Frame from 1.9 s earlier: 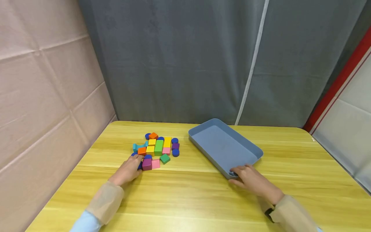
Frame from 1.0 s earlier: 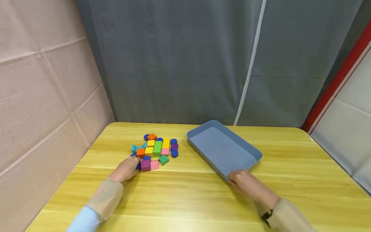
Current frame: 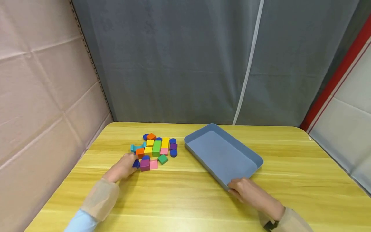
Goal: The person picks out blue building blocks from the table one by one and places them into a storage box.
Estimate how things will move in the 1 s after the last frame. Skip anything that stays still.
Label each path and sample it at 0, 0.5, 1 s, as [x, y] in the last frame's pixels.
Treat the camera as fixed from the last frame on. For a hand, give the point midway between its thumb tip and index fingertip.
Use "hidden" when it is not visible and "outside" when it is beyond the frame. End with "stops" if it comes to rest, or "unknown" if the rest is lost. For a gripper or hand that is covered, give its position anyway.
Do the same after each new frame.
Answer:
round blue block: [136, 164] [138, 159] [155, 150]
left hand: [136, 167] [140, 160] [158, 151]
right hand: [232, 195] [227, 189] [247, 157]

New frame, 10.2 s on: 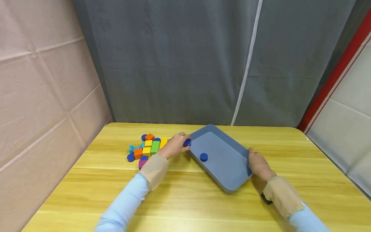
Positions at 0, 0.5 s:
round blue block: [187, 143] [196, 140]
left hand: [191, 144] [200, 141]

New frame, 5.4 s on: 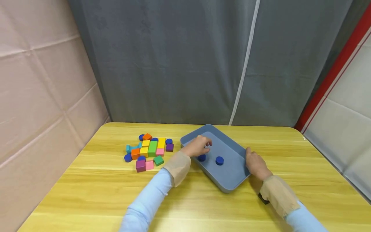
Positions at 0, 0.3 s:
left hand: [211, 148] [203, 144]

